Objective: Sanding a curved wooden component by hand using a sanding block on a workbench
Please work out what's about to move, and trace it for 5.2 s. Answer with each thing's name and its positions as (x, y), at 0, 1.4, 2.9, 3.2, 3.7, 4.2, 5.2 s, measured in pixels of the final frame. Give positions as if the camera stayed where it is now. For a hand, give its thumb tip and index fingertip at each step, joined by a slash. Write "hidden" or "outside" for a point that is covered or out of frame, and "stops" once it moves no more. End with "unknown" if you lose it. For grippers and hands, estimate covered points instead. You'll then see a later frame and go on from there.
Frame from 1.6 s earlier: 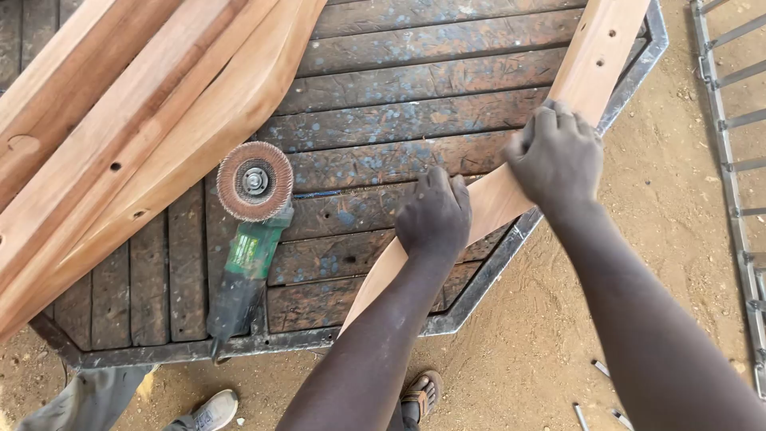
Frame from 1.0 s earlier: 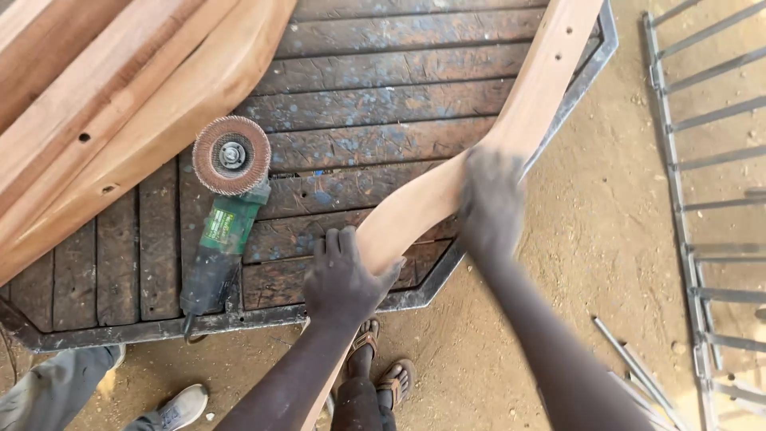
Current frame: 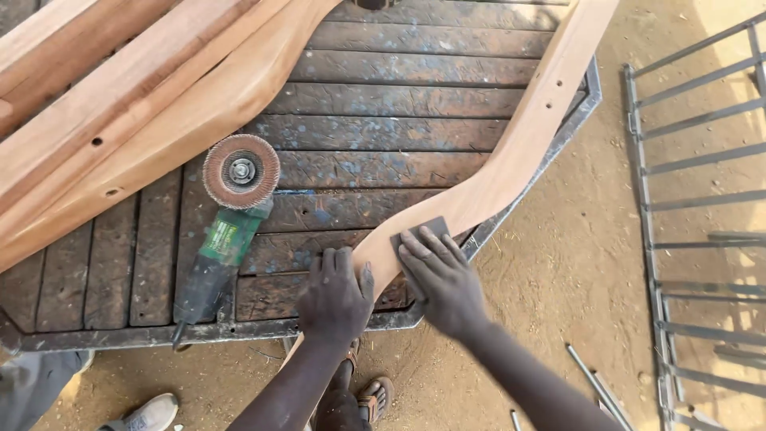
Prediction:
flat grey sanding block: (420, 241) (425, 215) (515, 208) (505, 205) (447, 239) (474, 222) (447, 234)
left hand: (368, 270)/(348, 259) (383, 277)/(347, 251) (375, 258)/(346, 253) (373, 257)/(344, 253) (378, 256)/(344, 254) stops
right hand: (403, 276)/(397, 252) (413, 239)/(399, 221) (506, 225)/(495, 190) (501, 235)/(482, 206) (452, 274)/(420, 249) (472, 244)/(448, 212) (465, 257)/(425, 242)

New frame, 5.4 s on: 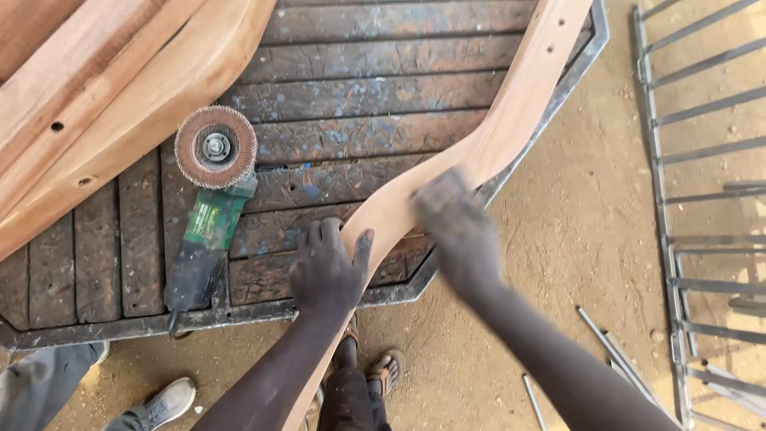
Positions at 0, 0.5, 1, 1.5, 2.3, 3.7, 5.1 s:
flat grey sanding block: (439, 195) (474, 166) (474, 155) (427, 185) (404, 191) (484, 177) (409, 196)
left hand: (371, 234)/(338, 230) (372, 232)/(338, 227) (373, 234)/(339, 229) (371, 232)/(340, 229) (354, 226)/(337, 227) (359, 229)/(336, 224) (362, 231)/(339, 226)
right hand: (446, 219)/(415, 198) (464, 196)/(446, 167) (471, 181)/(453, 161) (440, 209)/(410, 201) (405, 225)/(384, 201) (487, 207)/(463, 185) (407, 236)/(382, 212)

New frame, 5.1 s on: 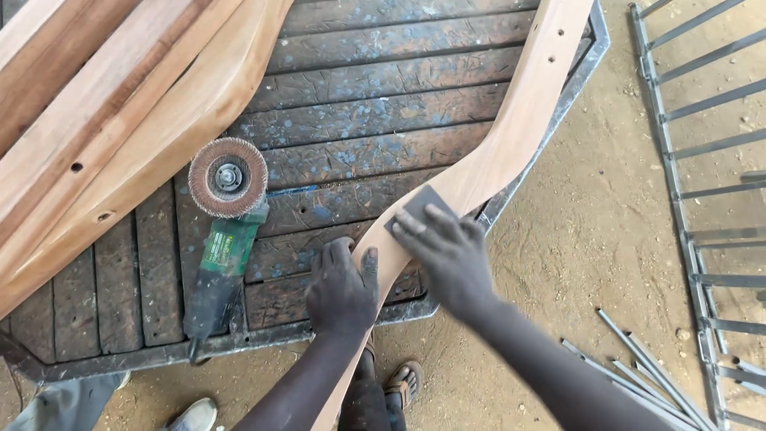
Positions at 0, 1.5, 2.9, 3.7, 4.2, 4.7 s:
long S-curved wooden piece: (443, 198) (445, 196) hidden (538, 11) (550, 3) outside
flat grey sanding block: (420, 214) (524, 122) (406, 386) outside (560, 242) outside
right hand: (420, 254)/(394, 232) (532, 145)/(515, 102) (430, 421)/(401, 377) outside (570, 251)/(564, 248) (563, 41)/(547, 8)

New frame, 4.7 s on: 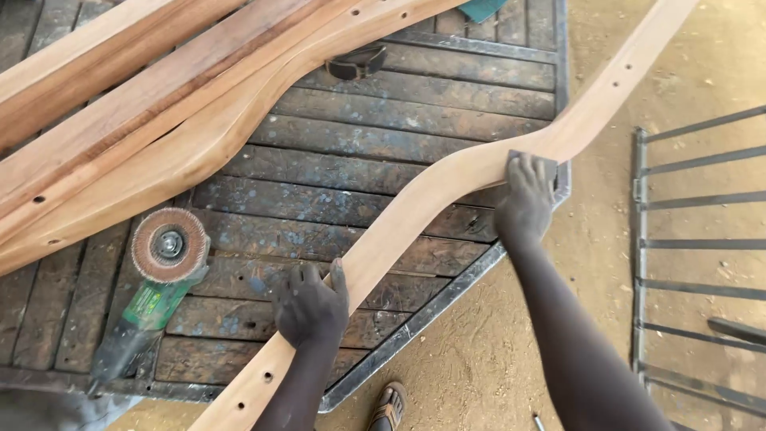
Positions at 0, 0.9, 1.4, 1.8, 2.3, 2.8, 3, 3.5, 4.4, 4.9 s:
long S-curved wooden piece: (497, 163) (483, 167) (481, 170) (487, 168) (484, 166) (478, 167) (479, 173) (481, 170) (476, 171) (472, 175)
flat grey sanding block: (533, 169) (491, 164) (408, 219) (417, 234) (425, 216) (486, 183) (431, 232) (474, 199) (465, 195) (452, 221)
right hand: (511, 199)/(504, 166) (472, 193)/(458, 164) (421, 234)/(402, 219) (419, 248)/(408, 233) (421, 240)/(415, 235) (464, 209)/(455, 189) (437, 253)/(417, 234) (460, 222)/(446, 201) (458, 228)/(436, 206) (455, 249)/(437, 220)

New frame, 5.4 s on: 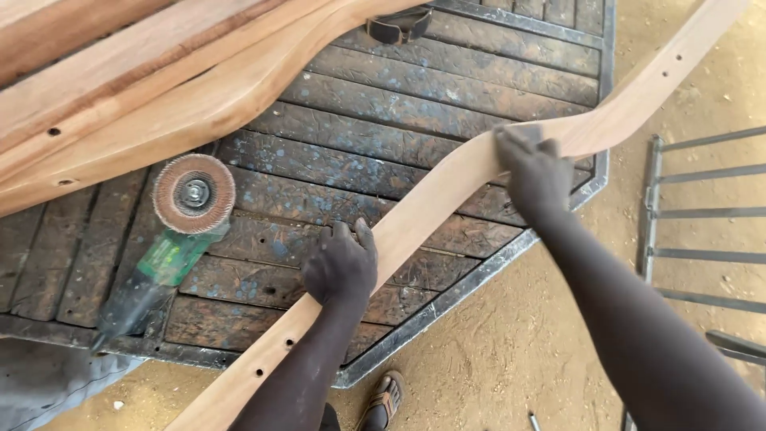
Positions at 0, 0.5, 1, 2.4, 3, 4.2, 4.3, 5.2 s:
long S-curved wooden piece: (527, 141) (528, 142) (520, 142) (532, 143) (513, 151) (475, 188) (476, 194) (507, 164)
flat grey sanding block: (519, 138) (471, 169) (513, 140) (515, 143) (441, 178) (402, 227) (395, 245) (435, 201)
left hand: (358, 222)/(345, 240) (358, 223)/(346, 239) (359, 222)/(346, 238) (357, 221)/(345, 240) (350, 220)/(345, 233) (265, 291)/(264, 302) (256, 299)/(261, 310) (144, 383)/(147, 423)
right hand: (505, 172)/(482, 150) (469, 195)/(446, 168) (501, 173)/(482, 154) (487, 167)/(481, 146) (443, 212)/(425, 193) (387, 253)/(382, 234) (374, 265)/(374, 243) (412, 229)/(409, 196)

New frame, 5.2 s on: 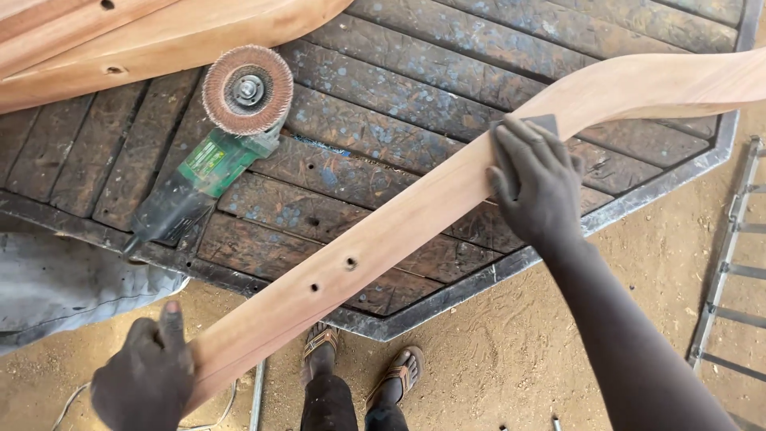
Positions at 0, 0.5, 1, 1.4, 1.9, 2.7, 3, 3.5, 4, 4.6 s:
long S-curved wooden piece: (640, 86) (652, 63) (711, 13) outside outside outside outside outside outside outside
flat grey sanding block: (527, 134) (539, 111) (638, 48) (477, 144) (592, 52) (540, 110) (576, 98) (601, 104) (595, 124) (593, 122)
left hand: (167, 303)/(166, 349) (106, 343)/(125, 326) (295, 224)/(265, 216) (372, 159)/(352, 183) (372, 158)/(350, 179) stops
right hand: (490, 168)/(494, 127) (507, 148)/(510, 108) (597, 56)/(608, 33) (496, 174)/(472, 143) (574, 104)/(547, 71) (545, 140)/(524, 99) (573, 134)/(553, 86) (593, 154)/(566, 103) (581, 156)/(567, 108) (579, 137)/(577, 98)

